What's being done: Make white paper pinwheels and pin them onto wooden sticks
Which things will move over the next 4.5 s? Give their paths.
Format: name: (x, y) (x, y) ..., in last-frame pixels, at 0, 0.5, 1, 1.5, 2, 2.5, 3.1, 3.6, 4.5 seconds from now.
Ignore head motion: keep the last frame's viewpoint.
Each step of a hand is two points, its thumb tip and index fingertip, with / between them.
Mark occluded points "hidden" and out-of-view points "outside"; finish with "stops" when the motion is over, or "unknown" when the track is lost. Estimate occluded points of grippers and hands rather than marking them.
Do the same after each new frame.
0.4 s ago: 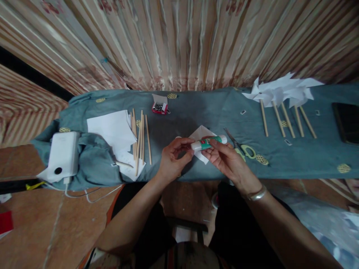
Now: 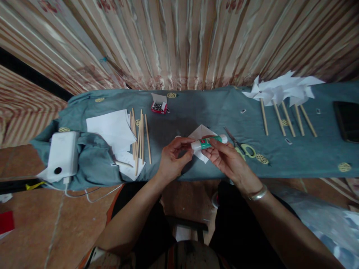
green and white glue stick: (209, 142) (209, 142) (203, 144) (193, 140) (191, 144) (192, 145) (192, 142) (194, 141) (203, 144)
left hand: (196, 151)/(195, 144) (196, 151)/(195, 144) (200, 152)/(196, 142) (187, 139)/(185, 134) (186, 141)/(185, 134) (188, 144)/(187, 135) (186, 144)/(184, 132) (185, 141)/(183, 131) (200, 150)/(194, 138)
right hand: (209, 141)/(208, 139) (210, 140)/(208, 138) (208, 140)/(207, 141) (206, 146)/(203, 141) (201, 151)/(198, 152) (201, 150)/(198, 155) (200, 150)/(198, 145) (203, 149)/(203, 141) (212, 151)/(212, 142)

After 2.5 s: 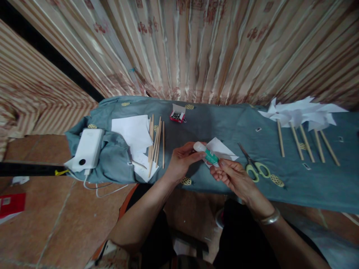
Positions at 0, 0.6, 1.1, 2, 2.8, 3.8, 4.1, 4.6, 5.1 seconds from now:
green and white glue stick: (209, 155) (209, 152) (212, 151) (221, 156) (235, 170) (228, 167) (235, 157) (235, 154) (226, 150)
left hand: (207, 154)/(205, 145) (205, 154)/(203, 142) (204, 151)/(202, 141) (219, 161)/(214, 149) (255, 180)/(249, 171) (239, 171)/(237, 158) (229, 167)/(225, 149) (214, 173)/(218, 163) (212, 171)/(221, 161)
right hand: (218, 162)/(213, 166) (217, 161)/(213, 157) (220, 161)/(219, 153) (228, 164)/(228, 155) (235, 171)/(232, 168) (226, 173)/(221, 171) (244, 160)/(249, 157) (236, 154)/(238, 150) (221, 152)/(224, 149)

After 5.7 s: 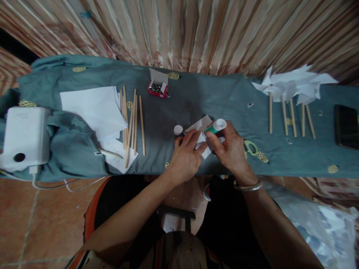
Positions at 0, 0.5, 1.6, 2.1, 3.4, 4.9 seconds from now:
green and white glue stick: (214, 129) (213, 129) (216, 128) (214, 127) (215, 131) (228, 130)
left hand: (200, 155)/(208, 145) (199, 155)/(207, 144) (200, 155)/(207, 145) (200, 155)/(207, 145) (200, 155)/(207, 145) (181, 134)/(180, 121)
right hand: (208, 133)/(210, 129) (207, 134)/(209, 129) (210, 133)/(211, 128) (207, 131)/(210, 126) (209, 136)/(210, 131) (232, 130)/(227, 126)

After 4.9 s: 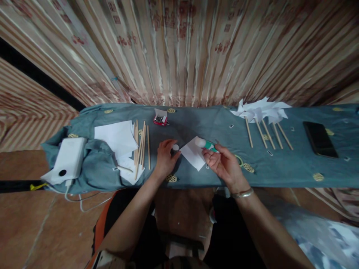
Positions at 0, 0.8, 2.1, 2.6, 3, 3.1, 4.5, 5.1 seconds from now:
green and white glue stick: (207, 145) (190, 146) (185, 153) (171, 155) (172, 149) stops
white glue stick cap: (175, 148) (171, 142) (175, 146) (164, 142) stops
left hand: (179, 151)/(178, 142) (171, 142)/(171, 140) (179, 150)/(177, 141) (167, 144)/(162, 135) (171, 146)/(165, 133) (184, 159)/(185, 149) (197, 168)/(199, 166) (197, 167)/(199, 165)
right hand: (213, 146)/(210, 143) (194, 149)/(195, 144) (187, 154)/(187, 150) (209, 145)/(209, 142) (210, 155)/(205, 153) (209, 159)/(202, 156) (203, 168)/(201, 166) (201, 162)/(201, 163)

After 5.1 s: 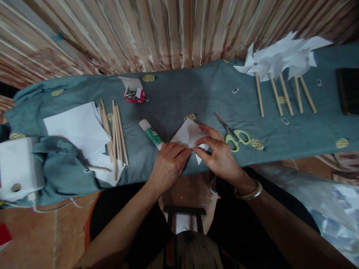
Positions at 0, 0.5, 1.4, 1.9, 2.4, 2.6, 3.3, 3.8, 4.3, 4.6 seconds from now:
left hand: (190, 155)/(193, 151) (189, 155)/(191, 150) (188, 153)/(191, 149) (188, 154)/(190, 150) (187, 154)/(187, 153) (188, 154)/(189, 150) (180, 148)/(187, 145) (186, 154)/(191, 147) (190, 154)/(192, 151) (190, 153)/(192, 150)
right hand: (195, 148)/(194, 148) (194, 148)/(195, 148) (197, 149)/(190, 145) (196, 151)/(185, 145) (191, 153)/(182, 143) (198, 148)/(187, 141) (211, 142)/(206, 136) (212, 147)/(209, 145) (213, 148)/(207, 144) (209, 152)/(201, 149)

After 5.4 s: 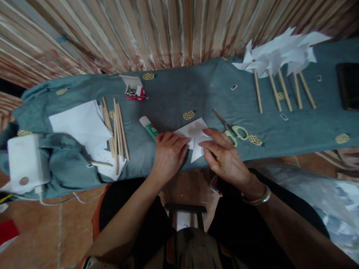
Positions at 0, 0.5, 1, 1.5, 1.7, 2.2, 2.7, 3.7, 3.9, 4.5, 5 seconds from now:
right hand: (206, 149)/(196, 147) (206, 149)/(196, 147) (205, 150)/(195, 143) (203, 149)/(192, 140) (202, 148)/(191, 140) (200, 147)/(190, 141) (198, 148)/(187, 142) (209, 142)/(196, 136) (208, 143)/(196, 136) (207, 144)/(193, 139) (198, 149)/(187, 142)

